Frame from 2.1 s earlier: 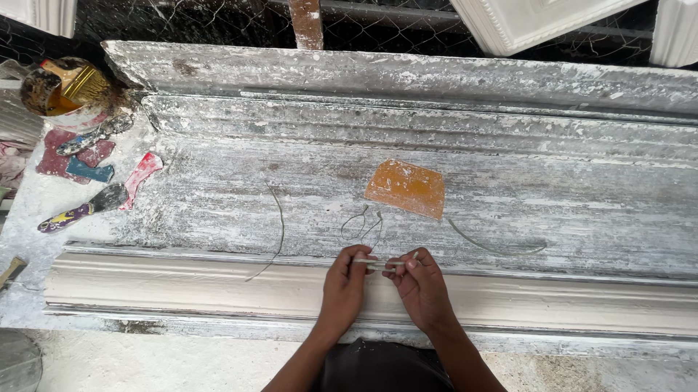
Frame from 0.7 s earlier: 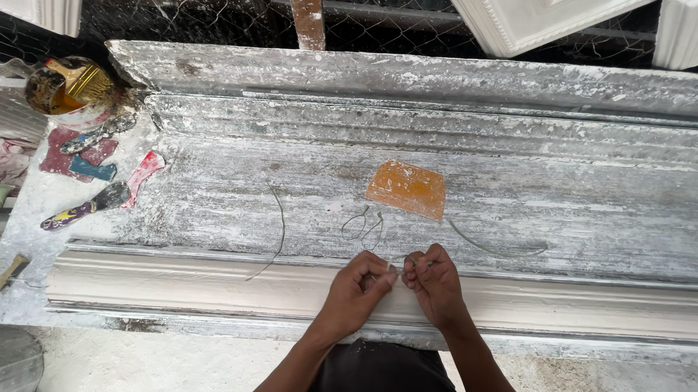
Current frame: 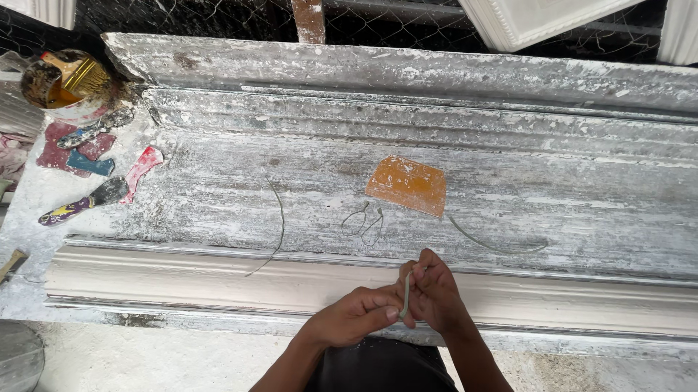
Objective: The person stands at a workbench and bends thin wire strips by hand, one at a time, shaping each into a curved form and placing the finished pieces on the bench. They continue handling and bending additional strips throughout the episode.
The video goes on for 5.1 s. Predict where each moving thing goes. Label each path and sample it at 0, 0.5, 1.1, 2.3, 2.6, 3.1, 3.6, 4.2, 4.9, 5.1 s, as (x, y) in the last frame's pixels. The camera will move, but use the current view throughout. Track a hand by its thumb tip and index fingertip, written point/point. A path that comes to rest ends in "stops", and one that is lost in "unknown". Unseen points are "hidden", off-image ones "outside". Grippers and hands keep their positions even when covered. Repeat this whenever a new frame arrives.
thin gray-green wire strip: (407, 293) (370, 276) (402, 273) (370, 265) (364, 264) (353, 229) stops
thin gray-green wire strip: (282, 230) (282, 230) (282, 230) (282, 230) (282, 230) (282, 230) (283, 228) (372, 271) (394, 264) (383, 286)
left hand: (396, 315)/(407, 326) (360, 250)/(367, 247) (394, 299)/(387, 301) (364, 248)/(357, 252) (356, 242)/(345, 230) (358, 251)/(361, 250) (311, 233)/(303, 220) (364, 283)/(370, 273) (381, 272)/(394, 278) (369, 261)/(379, 272)
right hand: (424, 271)/(422, 274) (386, 308)/(392, 305) (414, 259)/(416, 261) (394, 281)/(399, 280) (390, 284)/(396, 283) (420, 245)/(415, 238) (413, 256)/(403, 253) (400, 250)/(385, 248) (404, 254)/(386, 264) (412, 250)/(394, 254)

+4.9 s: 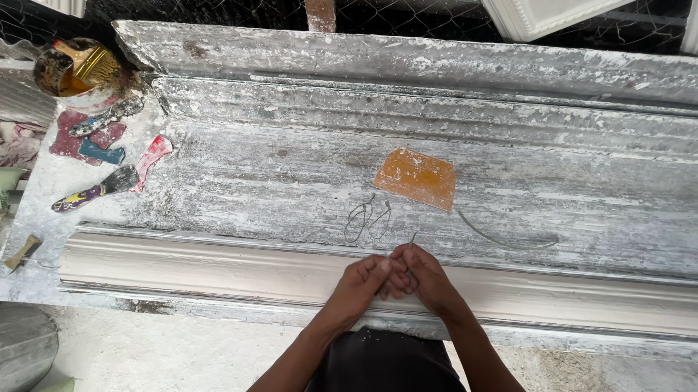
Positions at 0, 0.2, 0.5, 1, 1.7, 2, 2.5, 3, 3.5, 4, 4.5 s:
thin gray-green wire strip: (401, 257) (390, 278) (393, 287) (387, 271) (396, 278) (394, 283) (406, 296) (400, 277) (421, 255) (407, 236) (380, 272)
left hand: (388, 265)/(400, 271) (376, 254)/(386, 265) (376, 254)/(387, 263) (385, 260)/(392, 269) (383, 257)/(380, 247) (390, 258)/(392, 240) (380, 272)/(394, 253) (365, 263)/(371, 258) (384, 260)/(382, 258) (397, 272)/(392, 269) (410, 311)/(411, 308)
right hand: (411, 248)/(393, 257) (420, 244)/(401, 248) (407, 247)/(391, 256) (417, 238)/(397, 231) (399, 250)/(386, 260) (394, 260)/(387, 274) (392, 268)/(388, 277) (421, 253)/(406, 250) (393, 252)/(373, 256) (402, 252)/(389, 250) (407, 301)/(408, 307)

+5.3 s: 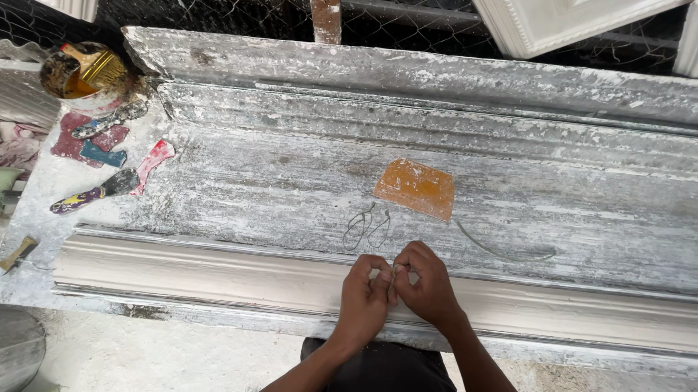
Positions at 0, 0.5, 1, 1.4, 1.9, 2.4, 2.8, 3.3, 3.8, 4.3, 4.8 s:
thin gray-green wire strip: (393, 274) (406, 276) (420, 276) (425, 268) (410, 263) (400, 255) (401, 259) (412, 261) (411, 263) (411, 262) (403, 286)
left hand: (389, 270)/(389, 273) (402, 262)/(404, 264) (410, 271)/(417, 269) (420, 273)/(422, 263) (404, 264)/(408, 262) (396, 252)/(398, 255) (398, 262)/(398, 261) (413, 261)/(409, 260) (408, 268)/(410, 259) (396, 271)/(401, 270) (390, 281)/(391, 307)
right hand: (399, 269)/(400, 272) (408, 271)/(414, 262) (421, 279)/(430, 272) (428, 269)/(432, 266) (414, 261)/(411, 256) (403, 266)/(404, 253) (405, 266)/(404, 260) (420, 267)/(418, 261) (421, 268)/(419, 262) (399, 273)/(397, 252) (424, 281)/(424, 295)

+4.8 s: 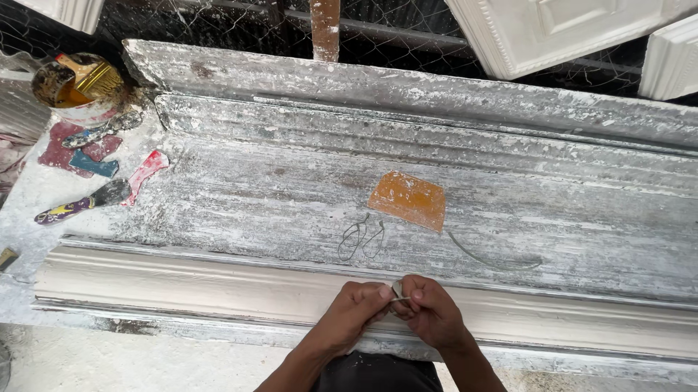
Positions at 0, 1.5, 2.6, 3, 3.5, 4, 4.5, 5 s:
thin gray-green wire strip: (398, 295) (377, 279) (368, 292) (353, 292) (360, 282) (342, 289) (362, 288) (358, 287)
left hand: (386, 290)/(387, 317) (343, 283)/(359, 285) (343, 303)/(357, 315) (345, 282)/(340, 281) (324, 277)/(340, 288) (339, 269)/(338, 264) (332, 293)/(348, 297) (350, 306)/(346, 305)
right hand: (418, 290)/(419, 304) (403, 272)/(407, 277) (389, 276)/(389, 280) (372, 287)/(374, 289) (383, 275)/(384, 280) (360, 293)/(363, 295) (380, 273)/(378, 277) (378, 277)/(381, 280)

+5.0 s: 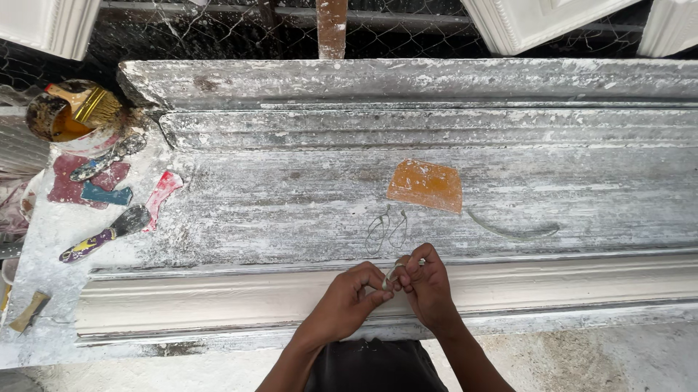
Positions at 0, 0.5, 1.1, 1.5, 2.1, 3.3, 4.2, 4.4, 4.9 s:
thin gray-green wire strip: (393, 278) (364, 272) (394, 276) (383, 274) (378, 269) (381, 228) stops
thin gray-green wire strip: (511, 235) (511, 235) (511, 235) (511, 235) (511, 235) (455, 224) (379, 259) stops
left hand: (389, 297)/(384, 297) (351, 247)/(344, 247) (370, 281)/(383, 288) (377, 276)/(371, 278) (365, 270)/(362, 265) (362, 260)/(360, 242) (378, 267)/(377, 252) (375, 265)/(378, 252) (375, 269)/(379, 259)
right hand: (410, 265)/(413, 268) (375, 288)/(380, 288) (405, 261)/(406, 267) (395, 271)/(396, 273) (404, 265)/(407, 266) (451, 220)/(453, 216) (379, 268)/(386, 266) (378, 269)/(381, 263) (377, 272)/(379, 263)

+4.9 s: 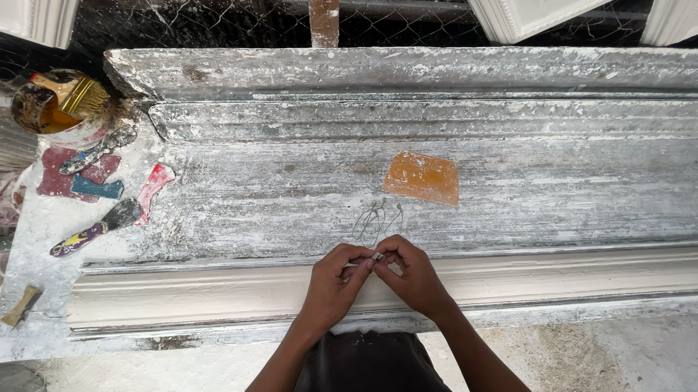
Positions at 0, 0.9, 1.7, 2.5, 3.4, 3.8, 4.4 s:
thin gray-green wire strip: (375, 257) (376, 301) (371, 287) (376, 276) stops

